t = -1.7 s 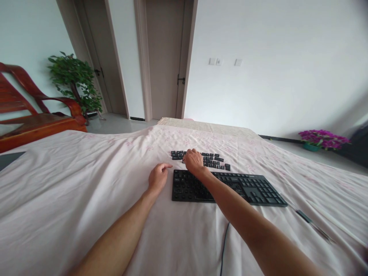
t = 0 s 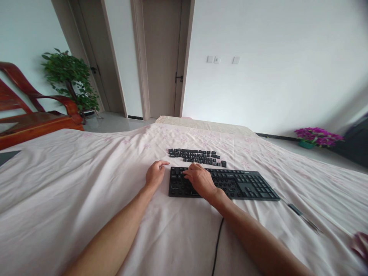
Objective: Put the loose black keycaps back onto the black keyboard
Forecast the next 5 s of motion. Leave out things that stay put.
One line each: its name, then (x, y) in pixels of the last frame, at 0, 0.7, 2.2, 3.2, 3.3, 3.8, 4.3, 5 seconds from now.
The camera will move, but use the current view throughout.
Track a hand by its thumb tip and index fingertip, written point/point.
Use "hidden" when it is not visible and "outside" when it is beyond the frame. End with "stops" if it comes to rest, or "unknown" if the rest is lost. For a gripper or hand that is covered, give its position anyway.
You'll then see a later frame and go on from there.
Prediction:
right hand: (186, 175)/(184, 175) (185, 177)/(183, 177) (187, 180)/(186, 182) (193, 177)/(186, 174) (189, 177)/(186, 175) (186, 178)/(184, 176) stops

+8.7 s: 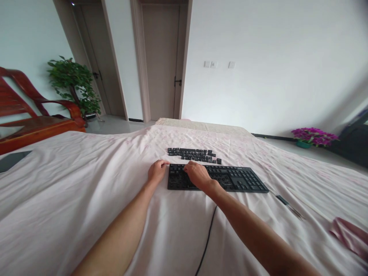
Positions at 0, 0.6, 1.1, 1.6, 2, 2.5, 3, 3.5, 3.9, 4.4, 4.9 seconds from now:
black keycap: hidden (182, 176) (185, 169) (186, 167) (187, 165) (188, 164) (187, 164) (191, 160) (191, 160) (188, 164) (187, 166)
left hand: (164, 166)/(169, 164) (164, 166)/(169, 164) (174, 164)/(178, 162) (183, 168)/(185, 167) (185, 167)/(185, 166) (188, 166)/(189, 167) (186, 164)/(186, 167) (178, 157)/(179, 160) (183, 163)/(183, 157) (186, 165)/(187, 163) (186, 167)/(189, 165)
right hand: (187, 169)/(185, 172) (185, 176)/(182, 174) (188, 170)/(184, 167) (188, 168)/(185, 164) (188, 168)/(185, 163) (190, 167)/(188, 164) (190, 165)/(186, 164) (194, 161)/(192, 166) (194, 161)/(192, 166) (191, 164)/(189, 168) (189, 167)/(188, 169)

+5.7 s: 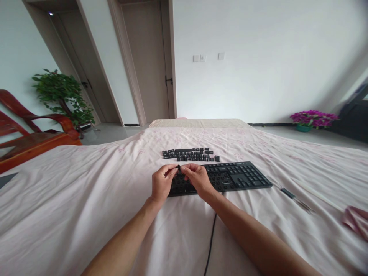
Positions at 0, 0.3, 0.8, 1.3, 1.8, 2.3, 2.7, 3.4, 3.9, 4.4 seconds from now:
black keycap: (179, 167) (180, 166) (180, 167) (178, 175) (175, 178) (176, 176) (176, 177) hidden hidden hidden
left hand: (177, 168)/(178, 166) (179, 168)/(180, 166) (178, 167)/(180, 167) (163, 161)/(166, 162) (163, 169)/(166, 167) stops
right hand: (181, 167)/(182, 171) (182, 169)/(181, 165) (183, 169)/(179, 165) (180, 174)/(178, 172) (176, 177)/(174, 176) (178, 176)/(176, 175) (177, 177)/(177, 179) (182, 178)/(178, 179) (179, 155)/(179, 158) (178, 156)/(178, 158)

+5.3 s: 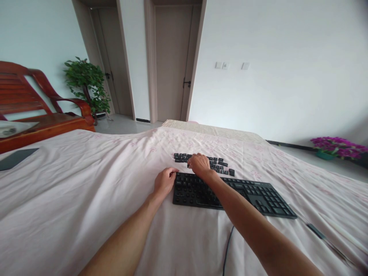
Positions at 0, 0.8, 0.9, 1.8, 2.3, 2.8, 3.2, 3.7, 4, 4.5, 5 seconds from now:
black keycap: (189, 166) (191, 164) (192, 167) (194, 184) hidden hidden hidden hidden hidden hidden hidden
black keycap: (194, 167) (194, 167) (194, 167) (194, 167) (194, 167) (194, 167) (194, 167) (194, 166) (189, 168) (189, 171) (200, 176)
right hand: (190, 166)/(189, 166) (191, 166)/(191, 166) (192, 168)/(192, 168) (196, 185)/(194, 183) (198, 186)/(195, 189) (201, 190)/(194, 190) (200, 162)/(196, 163) (195, 164)/(194, 166) (190, 168)/(189, 166) (190, 172)/(189, 170) (201, 177)/(199, 175)

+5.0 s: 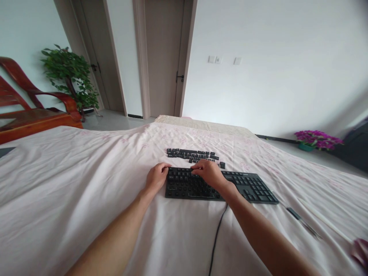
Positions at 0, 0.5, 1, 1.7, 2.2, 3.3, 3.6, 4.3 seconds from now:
black keycap: (191, 169) (190, 178) (190, 179) hidden hidden hidden hidden hidden
black keycap: (191, 161) (191, 161) (191, 161) (191, 161) (191, 161) (190, 161) (190, 162) (195, 178)
right hand: (193, 170)/(191, 168) (192, 179)/(190, 178) (192, 179)/(191, 181) (194, 181)/(192, 184) (198, 182)/(192, 182) (192, 159)/(191, 160) (193, 163)/(191, 162) (197, 179)/(195, 177)

